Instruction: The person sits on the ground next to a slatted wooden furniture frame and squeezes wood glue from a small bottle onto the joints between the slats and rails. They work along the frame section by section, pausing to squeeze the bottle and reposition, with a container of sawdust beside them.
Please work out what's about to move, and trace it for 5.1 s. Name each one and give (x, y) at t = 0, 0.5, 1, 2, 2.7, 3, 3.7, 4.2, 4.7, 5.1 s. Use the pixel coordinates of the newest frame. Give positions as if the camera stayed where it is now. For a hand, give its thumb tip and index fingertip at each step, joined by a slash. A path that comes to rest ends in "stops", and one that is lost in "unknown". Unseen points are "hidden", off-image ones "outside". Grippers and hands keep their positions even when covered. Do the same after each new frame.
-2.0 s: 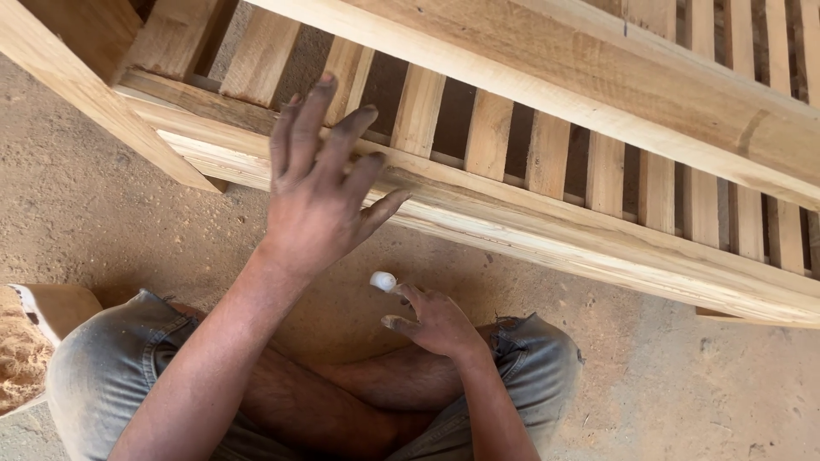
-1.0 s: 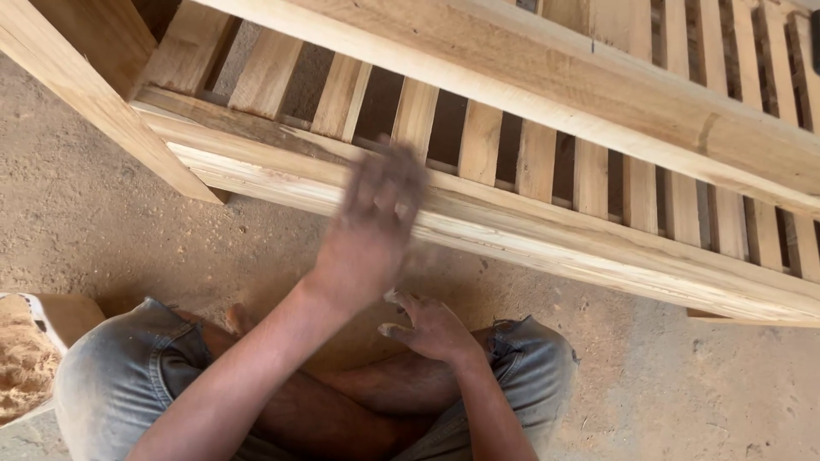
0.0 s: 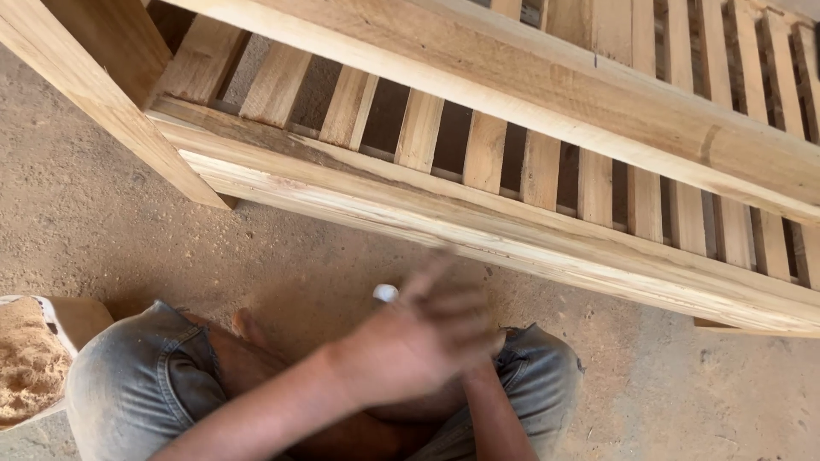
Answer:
small white glue bottle with blue label: (386, 293) (386, 293) (385, 291) (512, 158) (497, 161) (498, 159) (512, 154) (509, 159) (514, 156) (522, 149)
left hand: (475, 353)/(481, 339) (365, 273)/(376, 257) (342, 295)/(337, 259) (342, 322)/(343, 269) (347, 335)/(346, 278) (350, 336)/(350, 280) (357, 336)/(361, 277) stops
right hand: (393, 330)/(403, 288) (399, 317)/(418, 282) (382, 304)/(395, 280) (527, 165)/(535, 145) (514, 167)/(521, 146) (513, 165)/(519, 149) (519, 161)/(527, 144) (518, 165)/(523, 147) (522, 162)/(528, 147) (528, 160)/(535, 140)

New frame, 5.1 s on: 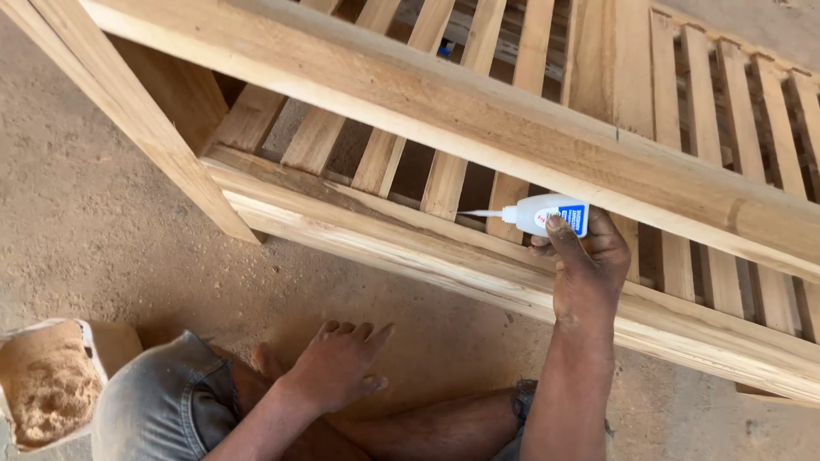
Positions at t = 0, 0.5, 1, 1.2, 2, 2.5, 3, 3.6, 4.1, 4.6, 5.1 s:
left hand: (379, 384)/(387, 323) (377, 387)/(385, 326) (378, 385)/(385, 325) (378, 384)/(386, 325) (375, 384)/(384, 327) (383, 384)/(388, 326) (402, 384)/(408, 323) (401, 383)/(408, 322) (399, 380)/(404, 322) (386, 383)/(393, 324) (379, 382)/(388, 328)
right hand: (553, 219)/(560, 200) (550, 221)/(559, 200) (550, 218)/(556, 202) (548, 221)/(553, 203) (539, 222)/(544, 211) (540, 220)/(548, 205) (570, 213)/(582, 199) (566, 216)/(580, 195) (565, 216)/(571, 201) (545, 215)/(554, 200) (538, 217)/(545, 205)

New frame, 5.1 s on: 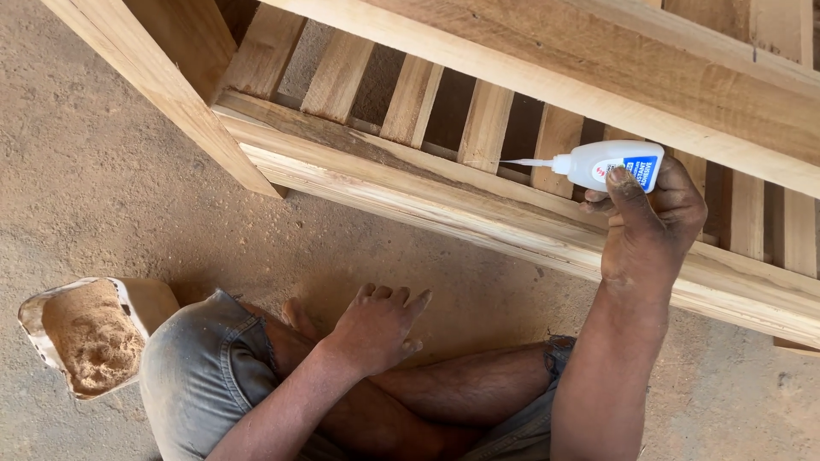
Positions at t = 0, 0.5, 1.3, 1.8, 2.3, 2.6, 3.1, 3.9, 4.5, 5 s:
small white glue bottle with blue label: (611, 166) (611, 167) (607, 167) (606, 167) (610, 167) (612, 164) (619, 162) (629, 167) (645, 168) (639, 169)
left hand: (418, 346)/(426, 291) (410, 342)/(424, 293) (408, 340)/(423, 296) (406, 341)/(420, 296) (408, 343)/(420, 299) (408, 339)/(422, 302) (409, 344)/(426, 301) (422, 328)/(423, 305) (419, 346)/(428, 304) (414, 351)/(427, 306)
right hand: (616, 171)/(625, 155) (616, 172)/(623, 157) (613, 170)/(619, 158) (612, 170)/(619, 160) (613, 171)/(621, 157) (618, 168)/(626, 151) (627, 168)/(635, 151) (637, 177)/(644, 152) (662, 177)/(681, 138) (647, 175)/(664, 146)

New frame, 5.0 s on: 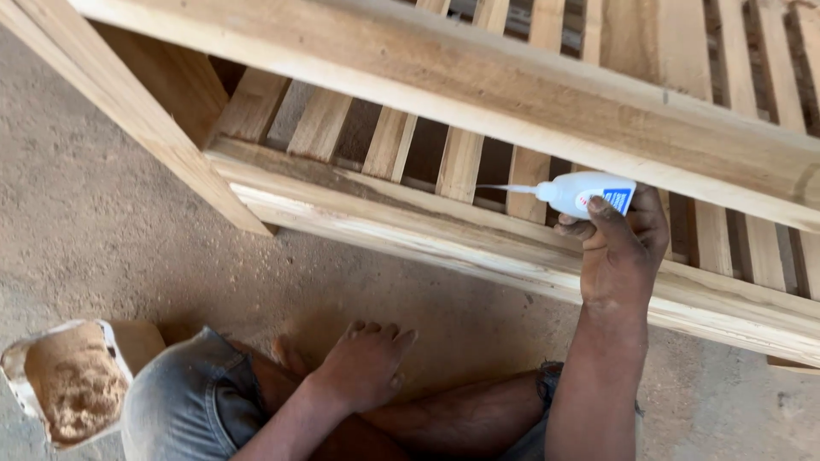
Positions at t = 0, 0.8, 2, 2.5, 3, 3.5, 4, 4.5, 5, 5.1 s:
small white glue bottle with blue label: (588, 195) (578, 194) (574, 200) (568, 200) (567, 201) (568, 200) (572, 201) (573, 202) (554, 260) (493, 312)
left hand: (398, 379)/(410, 333) (399, 378)/(408, 330) (400, 380)/(406, 330) (398, 381)/(406, 330) (402, 381)/(408, 331) (401, 383)/(408, 331) (401, 383)/(407, 332) (399, 382)/(406, 332) (400, 347)/(415, 334) (396, 329)/(411, 325)
right hand: (595, 200)/(608, 174) (579, 200)/(589, 180) (576, 203)/(587, 182) (569, 203)/(582, 183) (567, 202)/(579, 183) (569, 202)/(581, 184) (571, 202)/(585, 180) (572, 203)/(588, 181) (550, 260)/(563, 246) (492, 313)/(508, 296)

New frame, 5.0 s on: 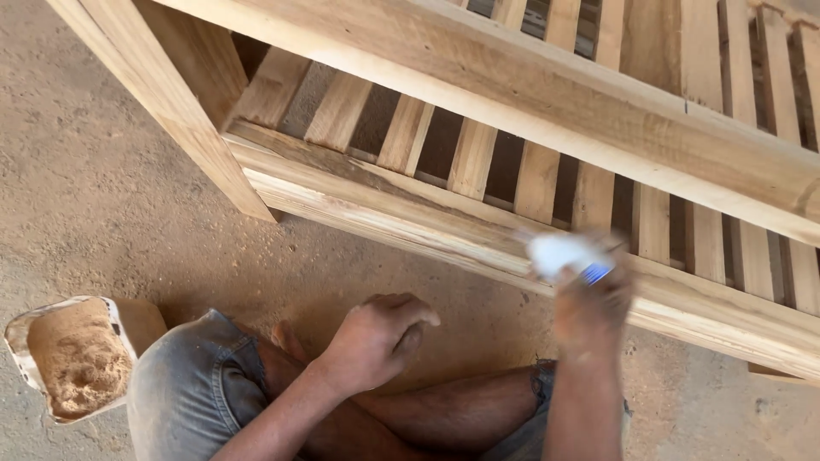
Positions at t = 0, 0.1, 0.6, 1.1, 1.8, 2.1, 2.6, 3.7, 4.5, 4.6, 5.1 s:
small white glue bottle with blue label: (568, 257) (505, 305) (392, 357) (383, 357) (396, 351) (411, 343) (410, 342) (393, 352) stops
left hand: (413, 333)/(429, 323) (413, 316)/(427, 313) (374, 300)/(381, 293) (364, 294)/(371, 294) (353, 274)/(360, 269) (363, 284)/(366, 266) (385, 296)/(375, 279) (367, 299)/(369, 299) (350, 293)/(352, 293) (350, 293)/(352, 294) (294, 254)/(290, 258)
right hand: (563, 257)/(577, 244) (503, 306)/(520, 289) (398, 359)/(405, 336) (389, 362)/(398, 337) (399, 356)/(409, 334) (415, 347)/(424, 328) (413, 347)/(424, 326) (396, 359)/(404, 335) (392, 363)/(401, 340) (393, 362)/(402, 342) (395, 353)/(404, 337)

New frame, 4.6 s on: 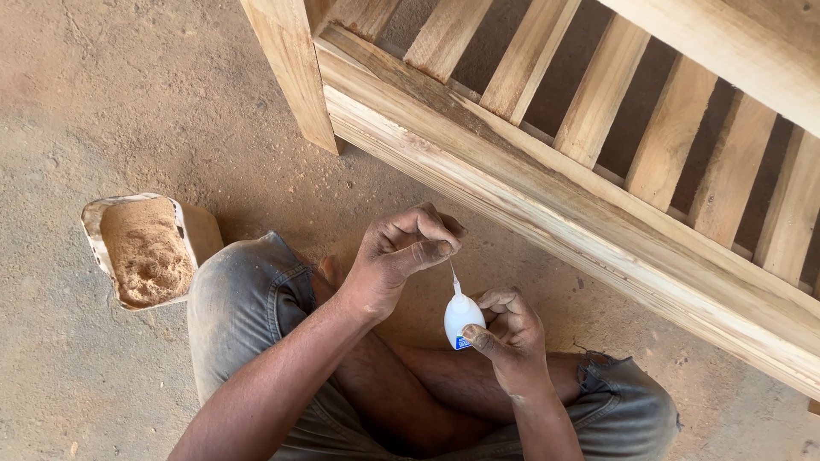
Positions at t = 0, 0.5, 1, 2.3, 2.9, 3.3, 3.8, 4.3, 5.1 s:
small white glue bottle with blue label: (464, 320) (465, 316) (510, 319) (635, 359) (588, 332) (577, 328) (581, 324) (588, 321) (523, 283)
left hand: (446, 247)/(449, 249) (397, 190)/(394, 195) (448, 228)/(437, 148) (512, 353)/(508, 255) (522, 379)/(530, 315) (509, 384)/(513, 334) (496, 327)/(502, 343) (461, 290)/(440, 275) (373, 265)/(340, 252)
right hand: (467, 329)/(479, 309) (468, 319)/(479, 304) (519, 326)/(535, 305) (651, 371)/(667, 346) (598, 345)/(618, 321) (587, 341)/(609, 317) (591, 333)/(613, 316) (583, 334)/(603, 298) (517, 292)/(537, 272)

